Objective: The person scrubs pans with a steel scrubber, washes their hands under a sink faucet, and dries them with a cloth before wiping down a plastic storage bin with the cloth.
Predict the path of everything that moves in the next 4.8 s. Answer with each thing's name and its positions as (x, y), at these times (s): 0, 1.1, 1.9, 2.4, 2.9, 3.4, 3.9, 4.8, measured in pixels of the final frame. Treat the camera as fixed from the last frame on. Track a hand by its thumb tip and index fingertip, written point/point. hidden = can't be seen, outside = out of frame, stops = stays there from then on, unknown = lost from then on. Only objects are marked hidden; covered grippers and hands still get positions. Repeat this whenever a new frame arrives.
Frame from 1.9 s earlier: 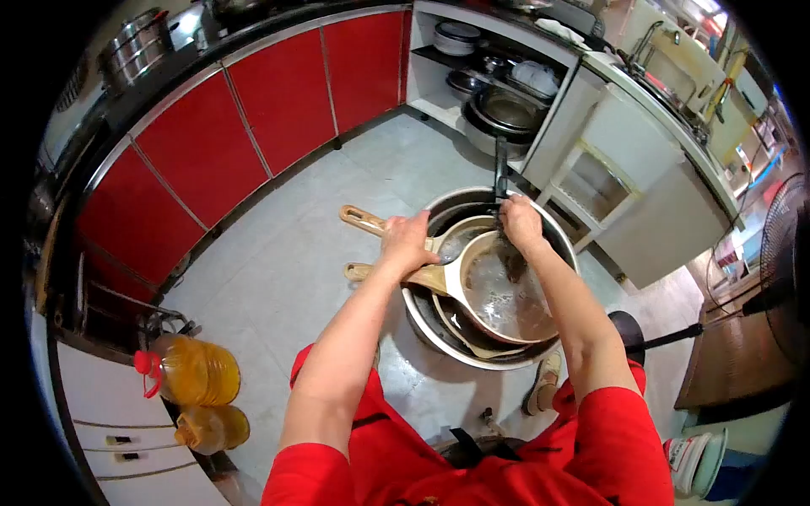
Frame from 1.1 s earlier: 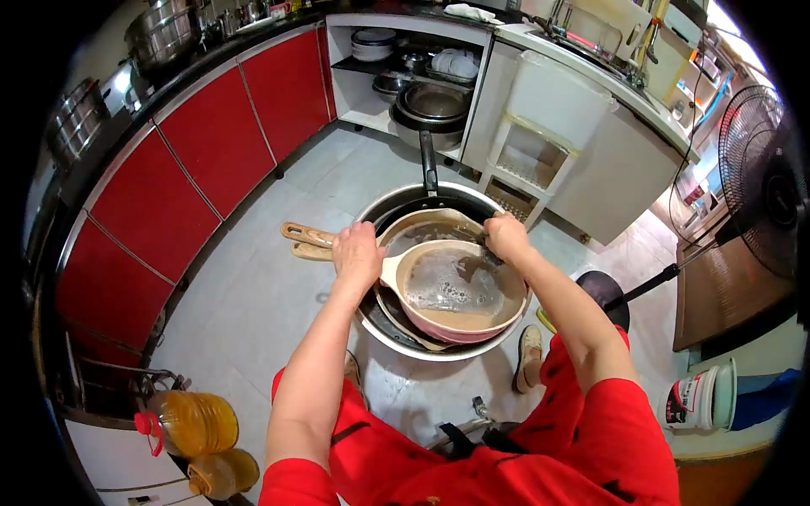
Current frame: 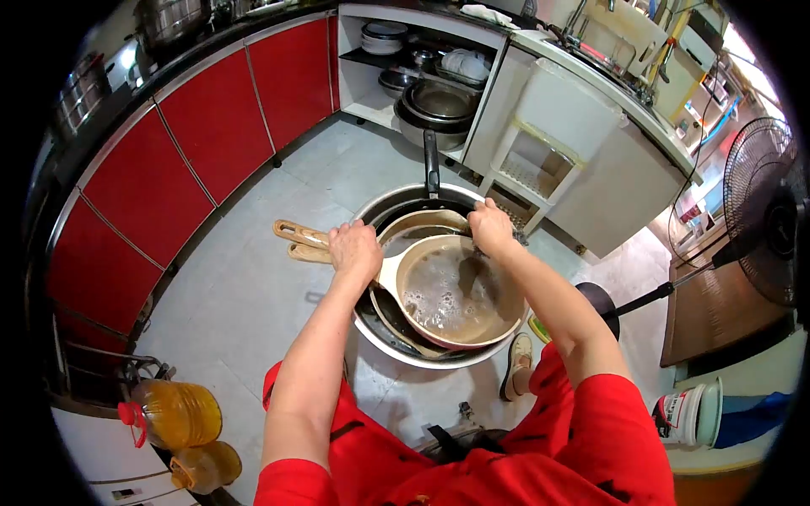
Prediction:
steel wool scrubber: (478, 235) (479, 235) (418, 225) (417, 226) (447, 225) (458, 229) (468, 232) (493, 268)
pink and cream pan with wooden handle: (458, 291) (458, 291) (458, 291) (458, 291) (458, 291) (458, 291) (458, 291) (443, 298)
left hand: (373, 244)/(368, 239) (374, 244)/(369, 242) (372, 246)/(369, 243) (366, 247)/(364, 240) (360, 247)/(357, 236) (362, 247)/(361, 238) (373, 251)/(365, 241) (390, 325)/(402, 319)
right hand: (477, 226)/(475, 224) (474, 228)/(477, 224) (414, 206)/(418, 204) (417, 210)/(416, 209) (450, 225)/(444, 213) (403, 226)/(398, 219) (468, 223)/(464, 218) (494, 268)/(498, 261)

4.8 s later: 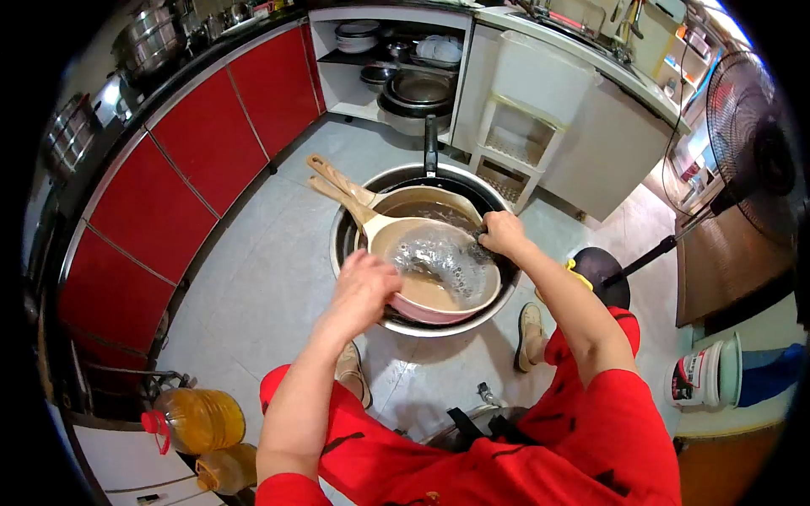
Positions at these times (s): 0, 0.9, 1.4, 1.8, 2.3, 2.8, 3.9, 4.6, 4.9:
steel wool scrubber: (485, 237) (502, 232) (505, 233) (516, 236) (502, 233) (495, 284) (476, 209) (492, 216) (421, 255)
pink and cream pan with wooden handle: (434, 268) (417, 266) (411, 260) (406, 258) (425, 256) stops
left hand: (384, 297)/(394, 291) (360, 266)/(358, 258) (355, 233)/(359, 219) (375, 210)/(378, 193) (465, 279)/(465, 277) (441, 314)/(445, 306) (421, 318)/(440, 309) (434, 324)/(425, 311) (427, 282)/(412, 286)
right hand: (485, 237)/(489, 230) (507, 224)/(516, 213) (511, 226)/(520, 215) (519, 228)/(523, 215) (500, 233)/(495, 221) (493, 287)/(493, 276) (476, 212)/(471, 209) (497, 221)/(497, 205) (429, 256)/(420, 236)

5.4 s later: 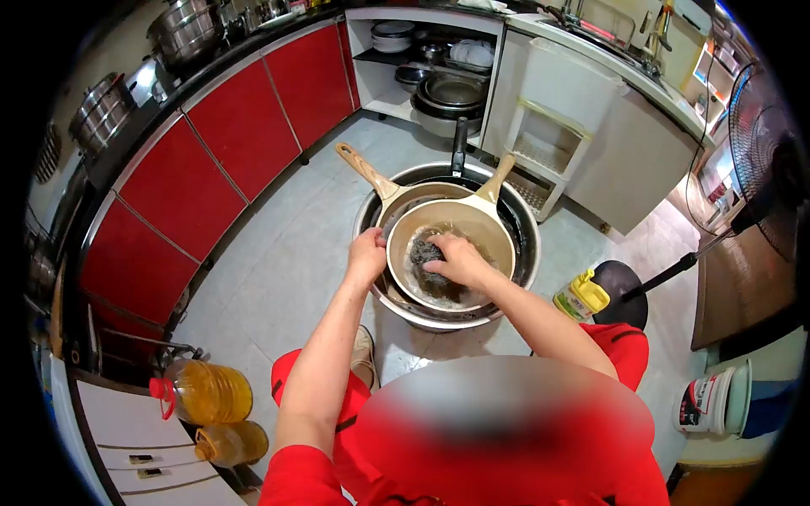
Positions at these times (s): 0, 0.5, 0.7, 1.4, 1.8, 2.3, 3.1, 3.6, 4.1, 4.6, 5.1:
steel wool scrubber: (427, 252) (429, 206) (440, 242) (458, 232) (465, 216) (478, 208) (485, 210) (496, 229) (496, 233) (538, 243) (536, 239)
left hand: (378, 246)/(381, 232) (383, 254)/(385, 252) (399, 257)/(399, 229) (441, 216)/(448, 215) (385, 190)/(421, 190) (447, 210)/(449, 206) (447, 192)/(438, 187) (462, 204)/(449, 206) (454, 199)/(451, 204) (481, 314)/(471, 289) (527, 316)/(524, 271)
right hand: (430, 267)/(429, 245) (438, 212)/(444, 198) (452, 243)/(447, 227) (463, 245)/(463, 224) (456, 235)/(456, 209) (439, 216)/(442, 205) (463, 205)/(452, 204) (458, 206)/(455, 205) (469, 209)/(471, 207) (508, 244)/(513, 225) (511, 235)/(517, 218)

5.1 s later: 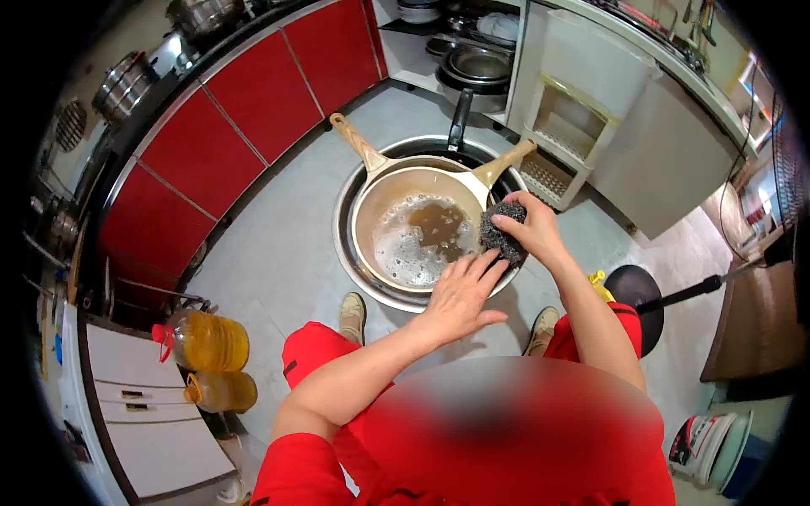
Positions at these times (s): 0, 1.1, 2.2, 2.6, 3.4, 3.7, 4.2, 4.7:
steel wool scrubber: (504, 229) (513, 216) (482, 207) stops
pink and cream pan with wooden handle: (419, 229) (420, 231) (423, 232) (423, 232) (414, 216) (413, 211) (409, 211) (411, 204)
black pan with black handle: (430, 219) (430, 219) (430, 219) (430, 219) (435, 211) (432, 209) (424, 204) (423, 200)
large steel basin: (430, 224) (430, 224) (438, 225) (432, 226) (431, 215) (428, 212) (420, 207) (420, 204)
green stool with wire legs: hidden hidden (464, 275) (464, 275) (459, 263) (459, 259) (464, 249) (456, 246)
left hand: (500, 314)/(503, 264) (375, 232)/(352, 206) (372, 263)/(377, 264) (372, 263)/(379, 261) (360, 250)/(363, 247) (358, 243)/(360, 239) (352, 244)/(353, 239) (356, 238)/(349, 237)
right hand: (496, 221)/(508, 203) (505, 211)/(519, 191) (516, 186)/(535, 172) (503, 252)/(499, 246) (485, 237)/(480, 241) (481, 234)/(475, 237) (472, 238)/(467, 231) (468, 218)/(464, 220)

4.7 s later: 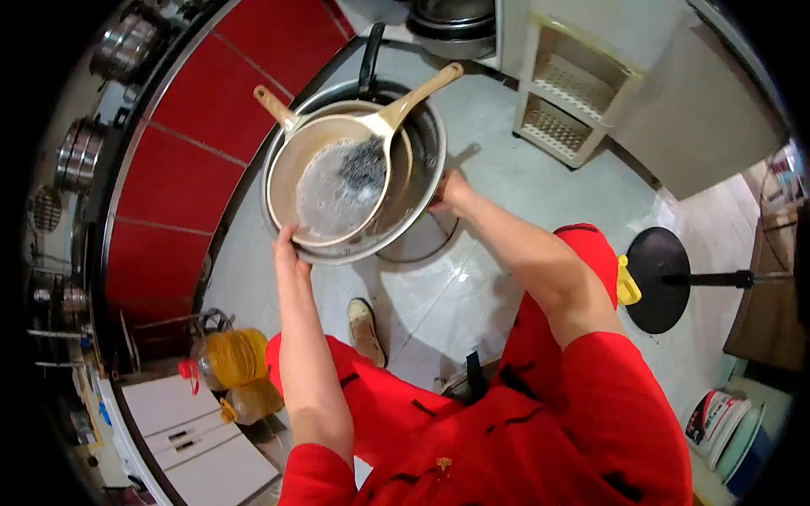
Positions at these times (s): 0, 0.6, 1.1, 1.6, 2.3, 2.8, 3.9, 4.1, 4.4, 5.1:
pink and cream pan with wooden handle: (329, 180) (327, 156) (331, 144) (330, 140) (323, 135) (294, 132) stops
black pan with black handle: (354, 167) (342, 143) (340, 135) (336, 131) (329, 128) (316, 119) stops
large steel basin: (354, 172) (348, 147) (351, 137) (350, 132) (344, 130) (329, 138) stops
green stool with wire legs: (402, 218) (384, 201) (384, 195) (383, 193) (377, 189) (371, 174) stops
left hand: (292, 224)/(292, 221) (289, 198)/(284, 193) (290, 187)/(283, 183) (280, 178)/(284, 175) (269, 169)/(279, 169) (275, 235)/(281, 234) (367, 303)/(365, 297) (369, 297)/(369, 295) (368, 286)/(370, 282) (372, 261)/(374, 264)
right hand: (418, 179)/(417, 182) (404, 144)/(402, 148) (407, 136)/(401, 135) (401, 132)/(395, 132) (391, 133)/(386, 133) (438, 148)/(435, 136) (495, 229)/(474, 211) (488, 227)/(465, 209) (479, 224)/(456, 206) (466, 207)/(447, 190)

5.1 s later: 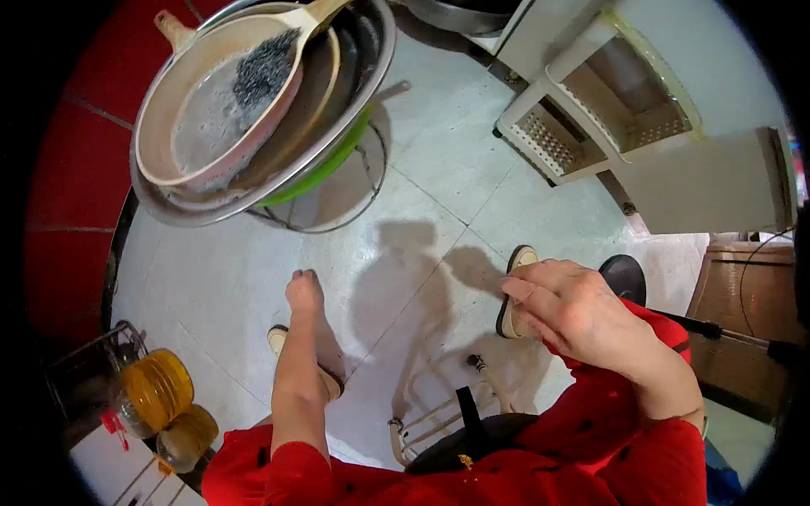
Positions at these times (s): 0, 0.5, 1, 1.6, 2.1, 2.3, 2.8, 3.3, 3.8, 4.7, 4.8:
left hand: (310, 278)/(313, 280) (283, 276)/(283, 275) (295, 273)/(296, 273) (300, 270)/(301, 272) (311, 265)/(308, 265) (363, 209)/(359, 206) unknown
right hand: (535, 312)/(518, 285) (551, 293)/(531, 253) (537, 298)/(510, 258) (539, 293)/(521, 258) (547, 290)/(532, 267) (552, 262)/(549, 255) (570, 186)/(559, 158) (602, 140)/(588, 120) (748, 97)/(701, 33) unknown

